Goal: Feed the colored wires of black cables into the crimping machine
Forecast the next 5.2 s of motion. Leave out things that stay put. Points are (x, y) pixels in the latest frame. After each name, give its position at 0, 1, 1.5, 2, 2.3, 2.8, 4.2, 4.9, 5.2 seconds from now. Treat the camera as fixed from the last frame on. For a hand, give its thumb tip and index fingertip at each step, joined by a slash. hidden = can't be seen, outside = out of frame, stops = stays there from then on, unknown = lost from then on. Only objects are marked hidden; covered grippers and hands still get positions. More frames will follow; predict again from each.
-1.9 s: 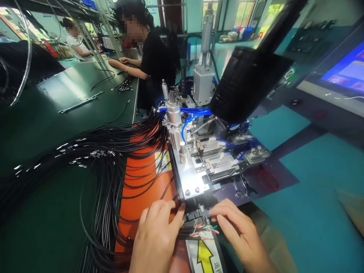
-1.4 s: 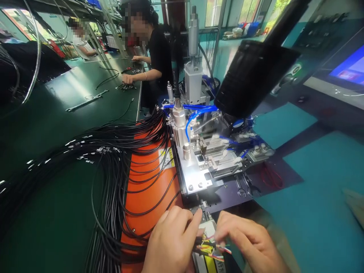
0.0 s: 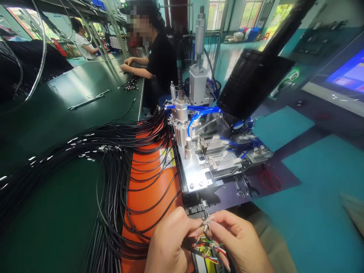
bunch of black cables with colored wire ends: (196, 243) (188, 230) (190, 229) (193, 229) (191, 222) (198, 214) (200, 223) (194, 232) (193, 229)
left hand: (195, 229)/(207, 230) (206, 223)/(206, 231) (205, 221)/(205, 230) (204, 222)/(206, 229) (200, 216)/(207, 217) (187, 212)/(198, 212) (189, 209)/(205, 204) (182, 220)/(192, 211) (184, 218)/(192, 211)
right hand: (205, 223)/(206, 231) (203, 210)/(206, 225) (209, 215)/(208, 223) (211, 215)/(210, 229) (213, 211)/(208, 221) (212, 201)/(209, 206) (209, 202)/(208, 208) (205, 201)/(211, 208) (205, 201)/(211, 208)

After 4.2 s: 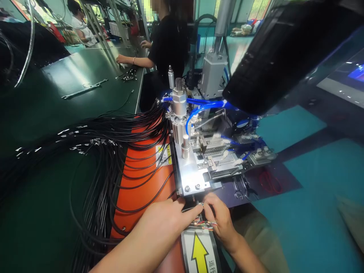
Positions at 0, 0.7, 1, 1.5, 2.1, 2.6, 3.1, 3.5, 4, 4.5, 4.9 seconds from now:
bunch of black cables with colored wire ends: (195, 226) (188, 237) (186, 234) (184, 233) (191, 245) (189, 253) (191, 260) (184, 233) (184, 238) (182, 231) (182, 234)
left hand: (184, 210)/(201, 206) (175, 224)/(187, 214) (177, 222)/(187, 213) (173, 215)/(183, 204) (185, 231)/(192, 218) (188, 252)/(190, 248) unknown
right hand: (205, 204)/(204, 210) (201, 203)/(207, 211) (201, 203)/(207, 211) (214, 202)/(211, 213) (208, 231)/(202, 241) (198, 237)/(197, 246) (209, 226)/(211, 240) (204, 226)/(203, 235) (199, 228)/(199, 235) (195, 230)/(191, 243) (197, 224)/(199, 235)

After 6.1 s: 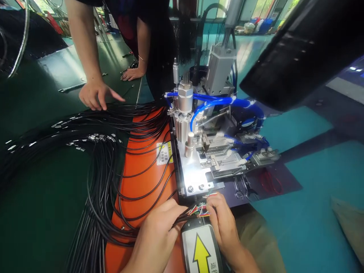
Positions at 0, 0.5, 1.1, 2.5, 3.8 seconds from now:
bunch of black cables with colored wire ends: (189, 215) (201, 230) (201, 230) (202, 228) (192, 236)
left hand: (183, 216)/(192, 226) (183, 214)/(201, 207) (183, 215)/(202, 205) (186, 211)/(202, 204) (168, 220)/(185, 211)

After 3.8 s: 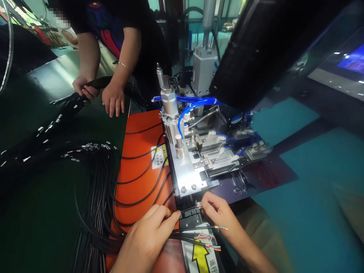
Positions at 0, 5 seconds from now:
left hand: (164, 223)/(181, 213) (197, 232)/(200, 233)

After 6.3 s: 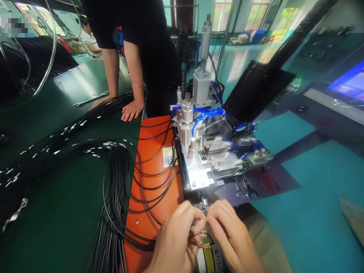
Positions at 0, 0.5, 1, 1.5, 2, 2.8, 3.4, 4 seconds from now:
bunch of black cables with colored wire ends: (196, 234) (193, 217) (192, 213) (202, 223) (199, 225) (202, 219) (192, 223) (192, 219)
left hand: (197, 231)/(200, 236) (189, 218)/(199, 217) (180, 217)/(195, 213) (178, 213)/(203, 203) (177, 215)/(202, 204) (182, 207)/(206, 199) (181, 211)/(191, 208) (172, 212)/(189, 211)
right hand: (213, 215)/(209, 232) (221, 202)/(215, 209) (213, 202)/(208, 207) (213, 199)/(210, 208) (213, 202)/(209, 207) (210, 199)/(211, 208) (207, 197)/(212, 208) (208, 200)/(211, 205)

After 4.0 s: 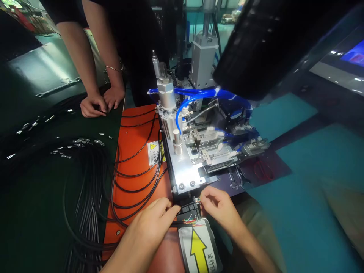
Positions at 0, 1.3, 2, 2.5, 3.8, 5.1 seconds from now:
bunch of black cables with colored wire ends: (182, 224) (190, 236) (181, 239) (183, 240) (178, 234) (183, 239)
left hand: (158, 218)/(179, 214) (180, 228)/(193, 210) (173, 234)/(187, 231) (193, 237)/(207, 234) (195, 225)/(196, 234) (188, 225)/(195, 230)
right hand: (200, 200)/(203, 206) (205, 221)/(202, 237) (203, 232)/(204, 243) (202, 229)/(200, 229) (201, 223)/(200, 237) (207, 219)/(200, 229)

